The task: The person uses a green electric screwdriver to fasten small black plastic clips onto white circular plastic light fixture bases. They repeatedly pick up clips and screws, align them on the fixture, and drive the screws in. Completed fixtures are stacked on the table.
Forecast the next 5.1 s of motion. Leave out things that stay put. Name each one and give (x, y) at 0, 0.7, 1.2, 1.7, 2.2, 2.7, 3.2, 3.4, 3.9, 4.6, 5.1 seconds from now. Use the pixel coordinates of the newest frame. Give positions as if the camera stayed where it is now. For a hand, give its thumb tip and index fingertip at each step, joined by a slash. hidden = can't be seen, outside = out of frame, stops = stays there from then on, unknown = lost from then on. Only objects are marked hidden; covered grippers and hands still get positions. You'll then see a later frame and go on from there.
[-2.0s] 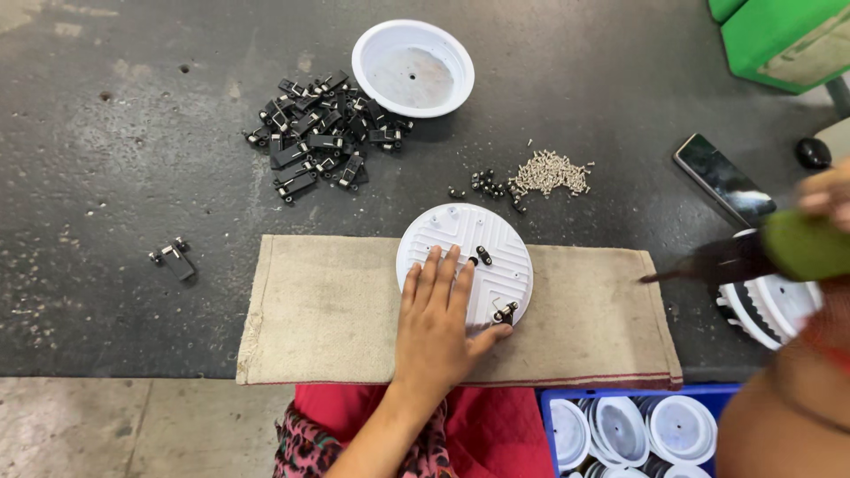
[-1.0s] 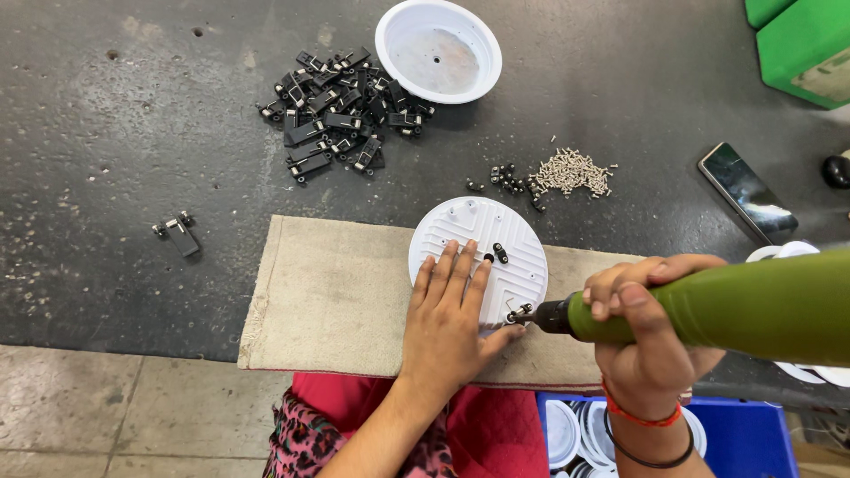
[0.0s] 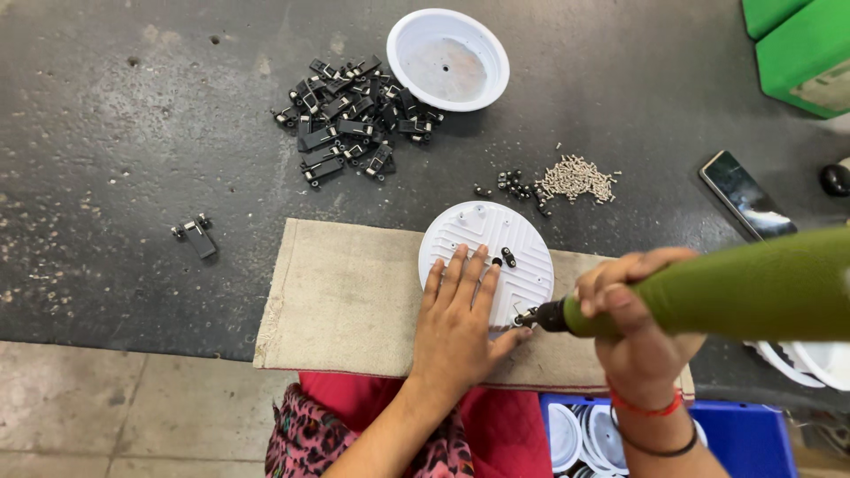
green electric screwdriver: (704, 295) (824, 339) outside (819, 92) (819, 92) (819, 92) (826, 221) (744, 309) (708, 342) (701, 348) (725, 322)
white ribbed circular fixture base: (486, 266) (486, 266) (486, 266) (509, 319) (487, 273) (491, 289) stops
black plastic spring clip: (525, 319) (525, 319) (525, 319) (478, 358) (431, 259) (477, 225) stops
left hand: (524, 335)/(491, 270) (502, 337)/(499, 286) (515, 339)/(501, 295) (496, 364)/(492, 320) (415, 295)/(406, 267) (473, 277)/(457, 228) (468, 275)/(459, 234) (469, 276)/(462, 236) (473, 276)/(466, 239) (472, 277)/(467, 241) (466, 246)/(458, 209)
right hand: (633, 293)/(646, 280) outside outside/(834, 272) (627, 254)/(590, 248) (532, 295)/(536, 276) (615, 315)/(605, 292) (756, 217)/(801, 193) (666, 289)/(702, 273) (660, 326)/(698, 302) (652, 337)/(682, 310) outside/(744, 265)

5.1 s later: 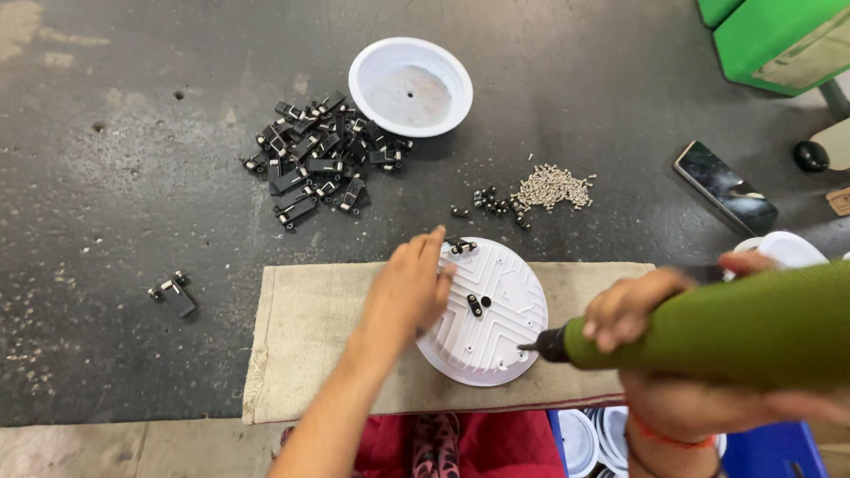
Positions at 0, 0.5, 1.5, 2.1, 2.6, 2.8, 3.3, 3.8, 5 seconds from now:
green electric screwdriver: (704, 332) (722, 248) (651, 251) (649, 235) (740, 236) stops
white ribbed circular fixture base: (479, 311) (504, 369) stops
black plastic spring clip: (460, 246) (479, 302) stops
left hand: (452, 267)/(440, 231) (462, 279)/(473, 275) (487, 329)/(477, 295) (486, 328)/(478, 296) (484, 328)/(478, 294) (483, 328)/(475, 293) stops
right hand: outside/(720, 266) outside/(773, 195) (801, 312)/(670, 234) (791, 290)/(654, 224) (550, 299)/(557, 275) (506, 312)/(496, 295) (499, 319)/(495, 305) (503, 313)/(502, 300) (505, 311)/(502, 299)

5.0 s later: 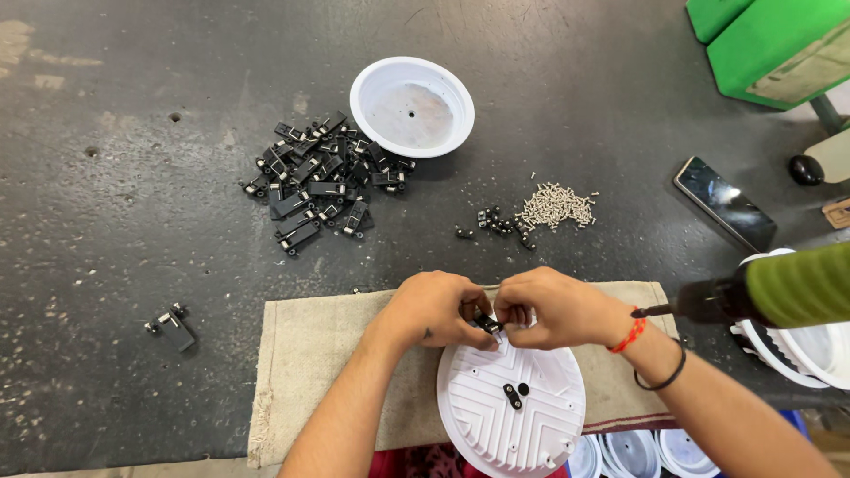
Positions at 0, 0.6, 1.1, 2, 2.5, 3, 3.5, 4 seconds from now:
green electric screwdriver: (777, 289) (777, 289) (777, 289) (676, 290) (679, 291) (677, 280) (699, 271) (741, 268)
left hand: (489, 352)/(476, 317) (490, 351)/(479, 316) (494, 344)/(485, 309) (496, 345)/(488, 309) (496, 345)/(488, 309) (496, 345)/(488, 308) (493, 344)/(485, 309) (500, 326)/(497, 327)
right hand: (512, 334)/(510, 322) (516, 337)/(515, 322) (687, 189)/(664, 187) (640, 269)/(664, 262) (636, 272)/(664, 264) (621, 273)/(646, 264) (609, 276)/(633, 257) (685, 266)/(710, 245)

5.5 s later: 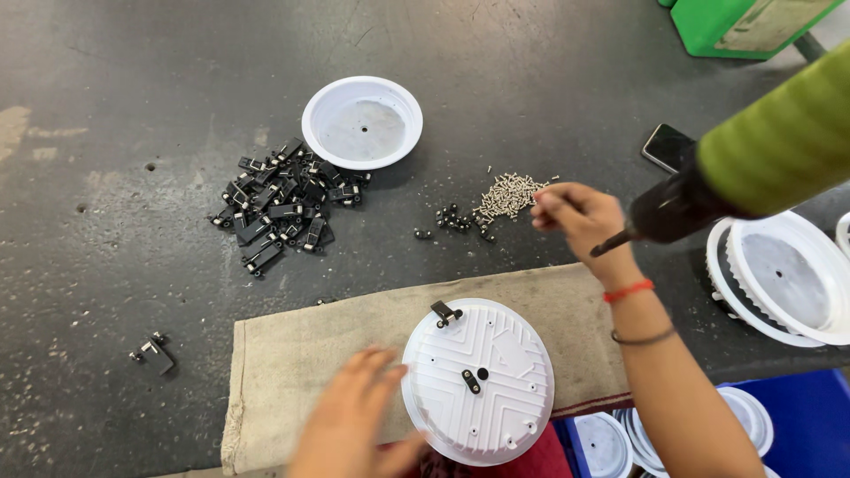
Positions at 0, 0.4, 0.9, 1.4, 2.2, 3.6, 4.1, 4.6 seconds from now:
green electric screwdriver: (757, 162) (757, 162) (757, 162) (757, 162) (730, 207) (642, 226) (627, 218) (621, 190)
white ribbed circular fixture base: (478, 381) (471, 352) (472, 352) (473, 350) (483, 367) (486, 370) (486, 371) (478, 369)
black plastic spring clip: (445, 313) (440, 289) (441, 287) (439, 286) (451, 301) (460, 304) (458, 306) (443, 286)
small silver screw: hidden (517, 215) (461, 282) (460, 286) hidden hidden hidden hidden
left hand: (421, 440)/(399, 363) (504, 423)/(448, 321) (507, 396)/(434, 311) (509, 392)/(438, 311) (491, 372)/(452, 311) (465, 268)/(460, 275) (460, 269)/(464, 267) (462, 307)/(455, 279)
right hand: (548, 198)/(535, 198) (518, 214)/(526, 212) (473, 280)/(471, 277) (466, 281)/(467, 280) outside/(767, 133) (529, 240)/(555, 223) (516, 244)/(539, 224) (507, 240)/(533, 210)

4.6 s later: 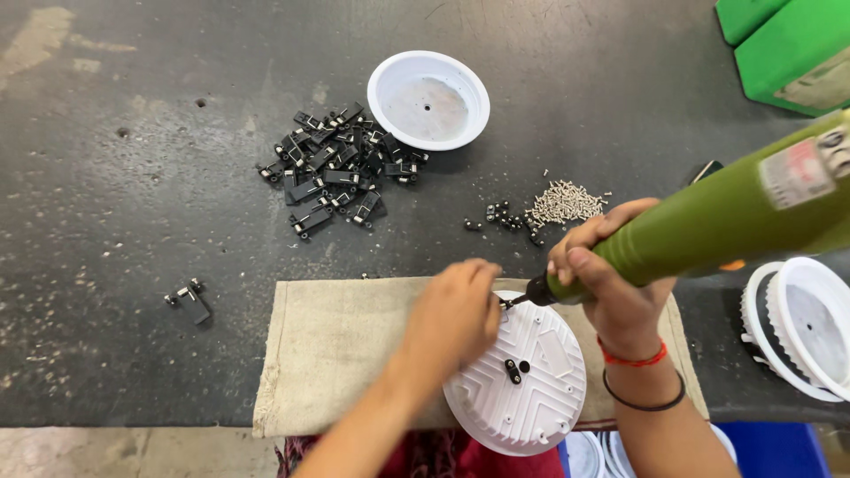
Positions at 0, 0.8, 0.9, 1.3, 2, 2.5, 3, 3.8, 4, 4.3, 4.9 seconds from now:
green electric screwdriver: (704, 223) (814, 317) stops
white ribbed circular fixture base: (514, 372) (492, 306) stops
black plastic spring clip: (490, 279) (483, 241) stops
black plastic spring clip: hidden hidden hidden hidden hidden hidden (423, 334) (478, 402) (487, 395) (492, 404) (485, 381)
left hand: (499, 307)/(495, 278) (407, 448)/(402, 428) (404, 457)/(397, 441) (410, 460)/(402, 448) (385, 447)/(380, 437) (353, 258)/(352, 235) (421, 345)/(428, 311) (485, 416)/(479, 392) (477, 399)/(476, 383) (478, 414)/(478, 401) (464, 378)/(470, 392)
right hand: (578, 252)/(613, 227) (657, 321)/(618, 316) (637, 323)/(603, 323) (637, 326)/(599, 324) (639, 324)/(602, 322) (487, 379)/(495, 350) (501, 378)/(507, 353) (499, 408)/(498, 392) (505, 400)/(506, 386) (513, 413)/(509, 401) (506, 397)/(494, 393)

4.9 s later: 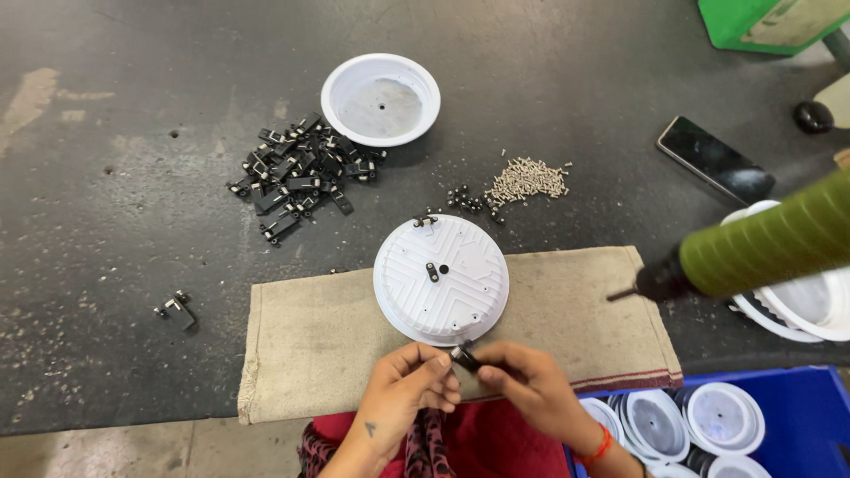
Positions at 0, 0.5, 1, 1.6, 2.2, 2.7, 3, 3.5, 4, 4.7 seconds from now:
black plastic spring clip: (465, 358) (477, 405) (477, 394) (478, 377) (469, 330) (470, 327) (472, 335) (472, 335) hidden hidden
left hand: (443, 357)/(451, 370) (469, 409)/(469, 410) (469, 396)/(461, 399) (472, 374)/(453, 380) (458, 320)/(455, 298) (471, 314)/(481, 298) (459, 313)/(465, 305) (471, 308)/(472, 303) (480, 308)/(473, 305) (462, 319)/(461, 322)
right hand: (486, 371)/(476, 369) (487, 405)/(486, 412) (489, 399)/(489, 406) (473, 395)/(480, 379) (458, 345)/(483, 350) (460, 361)/(459, 332) (471, 361)/(461, 330) (500, 310)/(486, 300) (491, 305)/(487, 301) (532, 199)/(526, 188)

